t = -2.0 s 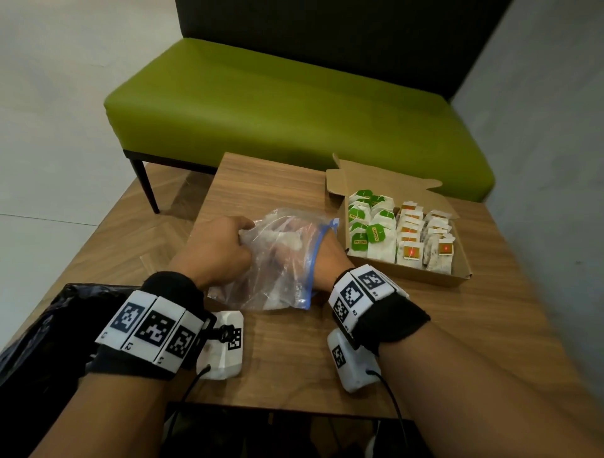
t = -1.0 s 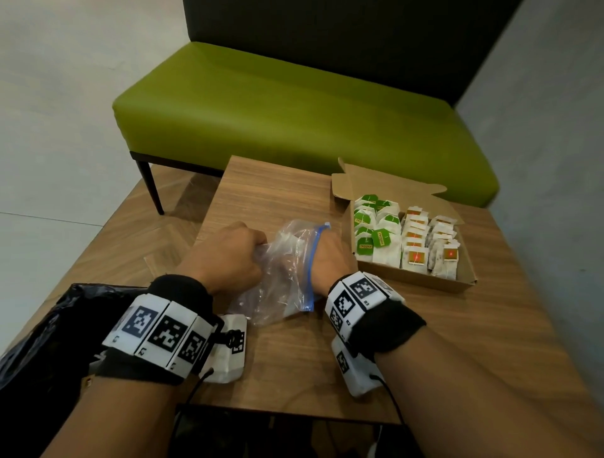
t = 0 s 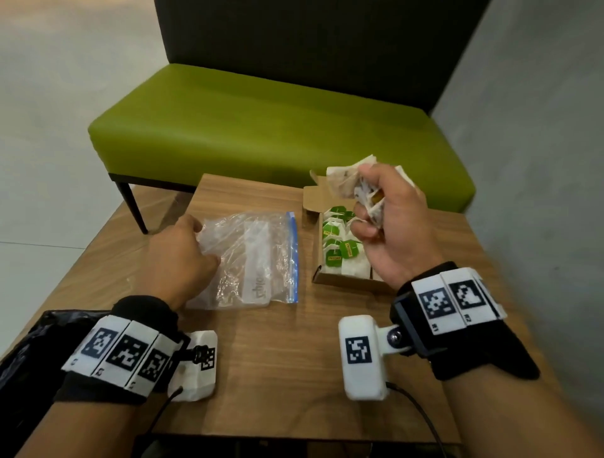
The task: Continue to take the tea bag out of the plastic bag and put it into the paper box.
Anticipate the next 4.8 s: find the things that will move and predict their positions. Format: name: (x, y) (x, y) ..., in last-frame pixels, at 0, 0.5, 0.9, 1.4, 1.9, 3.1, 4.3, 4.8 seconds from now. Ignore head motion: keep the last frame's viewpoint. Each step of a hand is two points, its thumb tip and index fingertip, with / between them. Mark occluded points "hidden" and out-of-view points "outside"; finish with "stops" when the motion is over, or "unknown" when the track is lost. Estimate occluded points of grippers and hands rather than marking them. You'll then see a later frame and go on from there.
clear plastic bag with blue zipper: (245, 261) (284, 246) stops
bunch of white tea bags: (366, 186) (396, 212) (433, 256) (445, 258) (451, 257) (465, 265) (464, 260) (454, 268)
white tea bag with orange tag: hidden (391, 190) (410, 217) (428, 225) (433, 227) (430, 269) (452, 271) (452, 271)
left hand: (221, 253)/(201, 224) (392, 199)/(379, 183) (387, 212)/(407, 208) (412, 209)/(436, 201) (425, 213)/(422, 210) (418, 277)/(422, 275) (470, 228)/(456, 236) (463, 252)/(464, 237)
right hand: (356, 171)/(363, 178) (389, 187)/(394, 198) (425, 227)/(419, 226) (416, 234)/(426, 234) (430, 231)/(433, 231) (451, 236)/(448, 244) (488, 222)/(449, 237) (478, 221)/(437, 227)

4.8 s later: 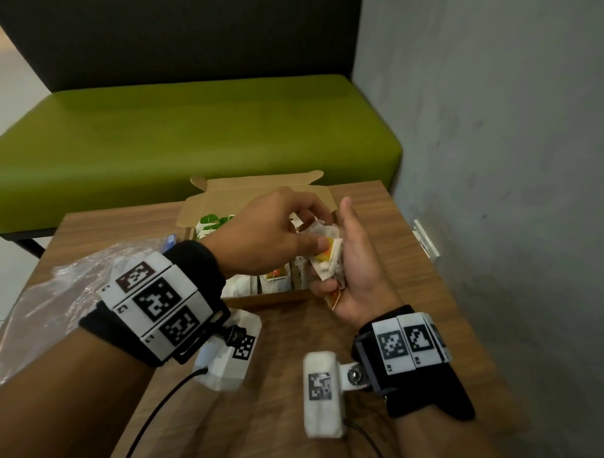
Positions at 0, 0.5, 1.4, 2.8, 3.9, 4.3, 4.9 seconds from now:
bunch of white tea bags: (329, 260) (343, 251) (340, 229) (352, 241) (350, 243) (351, 243) (345, 243)
white tea bag with orange tag: (323, 246) (312, 206) (303, 201) (319, 267) (323, 268) (324, 269) (314, 272)
left hand: (332, 239)/(335, 219) (310, 208)/(307, 204) (296, 190)/(295, 191) (315, 266)/(315, 266) (322, 274)/(322, 273) (320, 265)/(316, 266) (343, 236)/(334, 225)
right hand: (348, 196)/(296, 216) (339, 195)/(309, 203) (306, 210)/(307, 206) (337, 209)/(335, 217) (334, 211)/(333, 221) (341, 208)/(334, 221) (358, 195)/(326, 219)

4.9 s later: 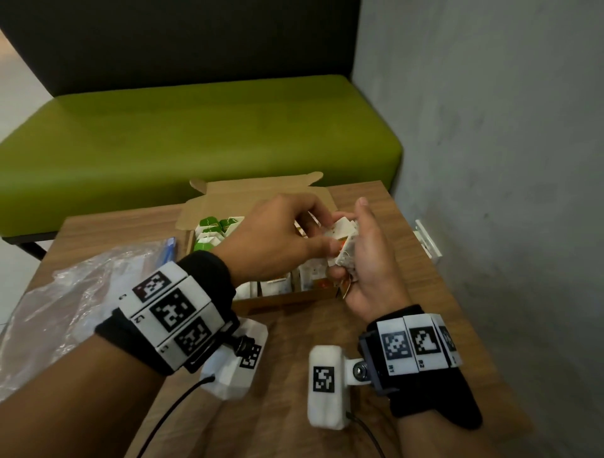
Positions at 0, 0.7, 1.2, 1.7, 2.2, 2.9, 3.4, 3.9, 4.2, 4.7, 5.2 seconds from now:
bunch of white tea bags: (344, 246) (330, 254) (341, 245) (332, 234) (321, 245) (297, 283) (302, 278) (302, 276) (304, 274) (323, 256) (318, 262)
white tea bag with orange tag: hidden (320, 238) (296, 205) (296, 225) (277, 240) (260, 268) (271, 282) (277, 281) stops
left hand: (343, 238)/(333, 227) (328, 253)/(334, 219) (301, 210)/(291, 206) (290, 218)/(294, 215) (281, 230)/(279, 230) (262, 255)/(261, 256) (270, 280)/(269, 273) (278, 280)/(274, 269) (282, 281)/(271, 271) (286, 261)/(259, 244) (313, 237)/(298, 242)
right hand: (358, 197)/(325, 221) (334, 198)/(307, 209) (321, 200)/(312, 214) (292, 233)/(298, 235) (282, 246)/(288, 241) (268, 301)/(282, 295) (277, 294)/(288, 275) (277, 293)/(288, 264) (274, 288)/(288, 264) (331, 194)/(306, 228) (301, 209)/(293, 226)

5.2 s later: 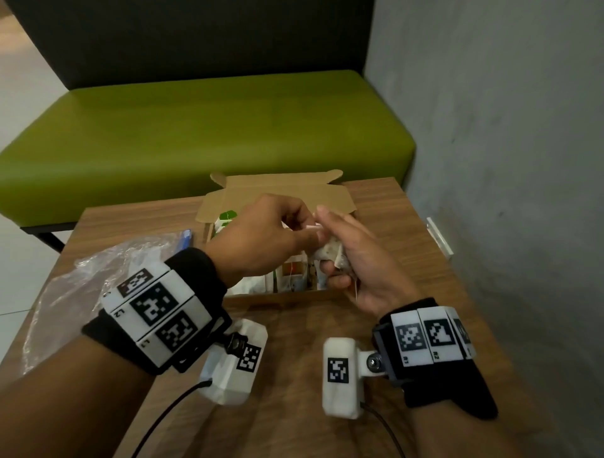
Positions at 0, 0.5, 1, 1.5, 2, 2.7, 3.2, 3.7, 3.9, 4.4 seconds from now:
bunch of white tea bags: (334, 255) (358, 246) (351, 228) (356, 224) (349, 228) (326, 237) (332, 230) (354, 217) (349, 220) (343, 230)
white tea bag with orange tag: (318, 236) (303, 198) (309, 216) (298, 210) (300, 211) (293, 176) (297, 205) (308, 231) (306, 235) (296, 255)
left hand: (330, 230)/(314, 236) (299, 206)/(286, 199) (294, 207)/(306, 189) (300, 213)/(290, 213) (302, 177)/(298, 179) (291, 165)/(288, 183) (296, 202)/(293, 207) (299, 214)/(304, 234) (306, 225)/(308, 232) (298, 240)/(294, 247)
right hand: (319, 203)/(308, 220) (344, 192)/(334, 217) (309, 227)/(307, 225) (315, 216)/(313, 207) (311, 219)/(315, 222) (295, 229)/(286, 237) (295, 229)/(289, 232) (314, 213)/(326, 213) (307, 218)/(319, 221) (306, 228)/(309, 230)

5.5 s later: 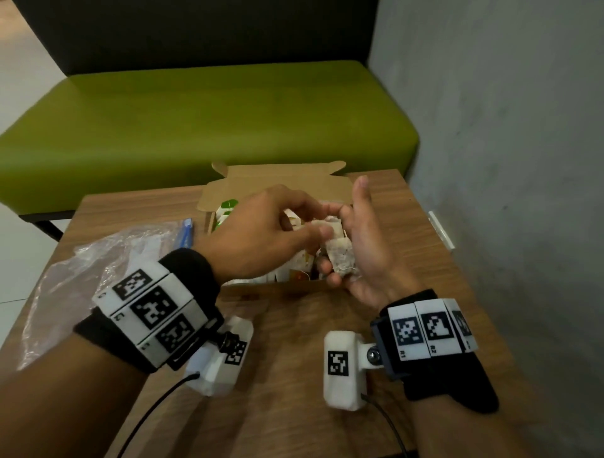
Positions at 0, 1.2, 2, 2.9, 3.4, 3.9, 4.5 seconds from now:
white tea bag with orange tag: (327, 231) (318, 205) (307, 242) (338, 261) stops
white tea bag with orange tag: hidden hidden hidden hidden (376, 243) (353, 239) (350, 231)
left hand: (330, 224)/(329, 215) (316, 209)/(310, 210) (311, 248)/(309, 233) (336, 263)/(333, 253) (345, 217)/(334, 216) (348, 221)/(338, 223) (342, 228)/(335, 221)
right hand: (361, 176)/(304, 213) (321, 210)/(322, 208) (333, 266)/(318, 277) (354, 215)/(345, 231) (409, 174)/(356, 211) (384, 171)/(334, 203) (345, 185)/(333, 183)

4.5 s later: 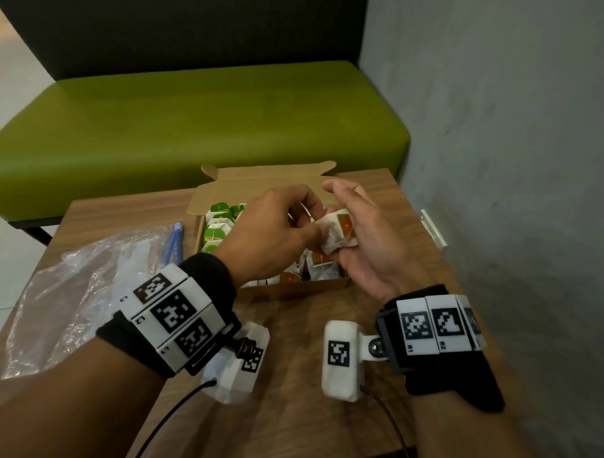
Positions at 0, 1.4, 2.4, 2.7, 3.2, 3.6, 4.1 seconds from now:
white tea bag with orange tag: (337, 230) (286, 259) (283, 266) (287, 267) (290, 269) (293, 268) (289, 272)
left hand: (329, 228)/(322, 221) (293, 274)/(281, 246) (275, 229)/(281, 235) (282, 267)/(287, 250) (302, 279)/(295, 258) (296, 264)/(298, 240) (272, 232)/(278, 220)
right hand: (331, 185)/(319, 183) (285, 270)/(286, 278) (285, 267)/(286, 278) (283, 270)/(289, 287) (285, 274)/(300, 298) (294, 258)/(306, 253) (286, 264)/(294, 221)

